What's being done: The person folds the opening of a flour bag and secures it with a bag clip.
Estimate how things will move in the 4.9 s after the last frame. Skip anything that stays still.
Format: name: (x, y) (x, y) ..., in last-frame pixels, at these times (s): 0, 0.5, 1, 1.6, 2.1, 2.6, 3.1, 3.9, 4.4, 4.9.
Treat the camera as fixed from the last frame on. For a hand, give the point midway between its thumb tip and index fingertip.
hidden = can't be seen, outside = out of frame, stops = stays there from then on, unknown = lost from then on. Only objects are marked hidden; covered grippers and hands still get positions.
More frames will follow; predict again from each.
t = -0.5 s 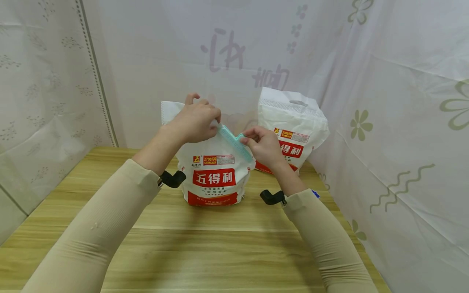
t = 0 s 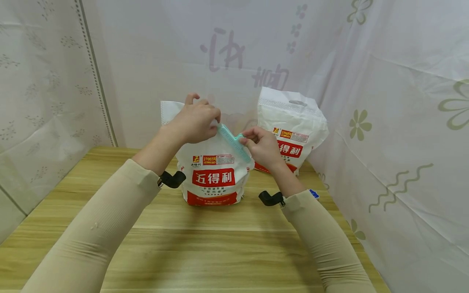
left hand: (224, 126) (224, 126) (224, 126) (224, 127) (226, 124) (221, 119) (224, 116) (222, 112) (223, 112) (184, 94)
right hand: (249, 139) (249, 139) (249, 140) (248, 139) (255, 141) (259, 163) (260, 166) (260, 166) (260, 166) (260, 162)

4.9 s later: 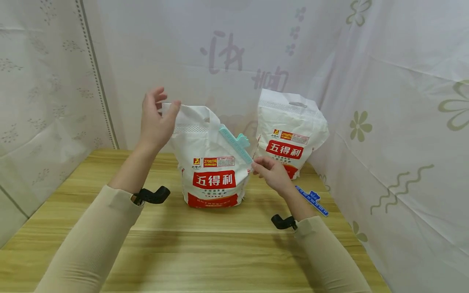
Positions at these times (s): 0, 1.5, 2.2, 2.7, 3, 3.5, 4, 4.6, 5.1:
left hand: (185, 96) (187, 155) (184, 158) (183, 151) (179, 146) (177, 147) (181, 142) (185, 142) (182, 136)

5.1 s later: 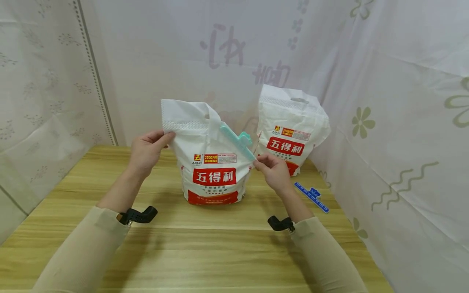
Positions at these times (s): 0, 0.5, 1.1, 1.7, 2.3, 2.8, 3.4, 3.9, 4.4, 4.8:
white and red flour bag: (213, 156) (213, 157) (213, 157) (213, 156) (203, 150) (187, 142) (169, 133) (161, 129) (158, 126) (157, 125)
left hand: (182, 133) (187, 150) (201, 177) (200, 176) (191, 171) (177, 164) (159, 154) (150, 150) (146, 149) (145, 149)
right hand: (263, 161) (260, 166) (249, 175) (247, 175) (237, 169) (222, 161) (204, 152) (197, 147) (193, 146) (192, 145)

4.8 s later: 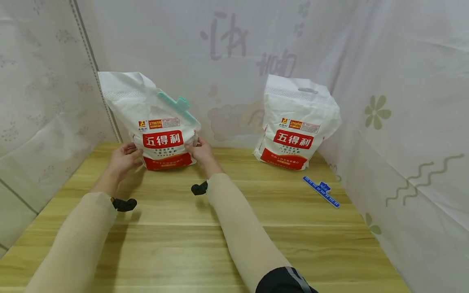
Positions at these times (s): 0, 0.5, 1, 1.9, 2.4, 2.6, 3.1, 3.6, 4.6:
right hand: (195, 141) (198, 145) (211, 147) (249, 161) (288, 158) (306, 152) (330, 143) (326, 140) (316, 144)

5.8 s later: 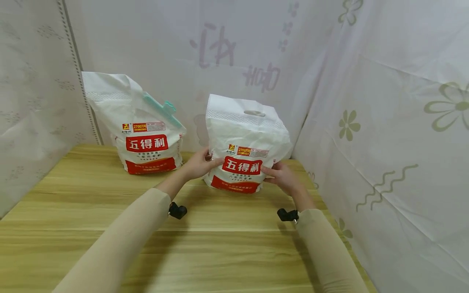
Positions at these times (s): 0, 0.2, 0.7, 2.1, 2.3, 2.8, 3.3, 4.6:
white and red flour bag: (245, 145) (237, 146) (225, 148) (212, 153) stops
left hand: (231, 155) (224, 158) (211, 161) (196, 168) (195, 169) (181, 122) (212, 87) (242, 118)
right hand: (269, 163) (264, 165) (252, 167) (240, 174) (240, 174) (254, 158) (258, 149) (259, 147)

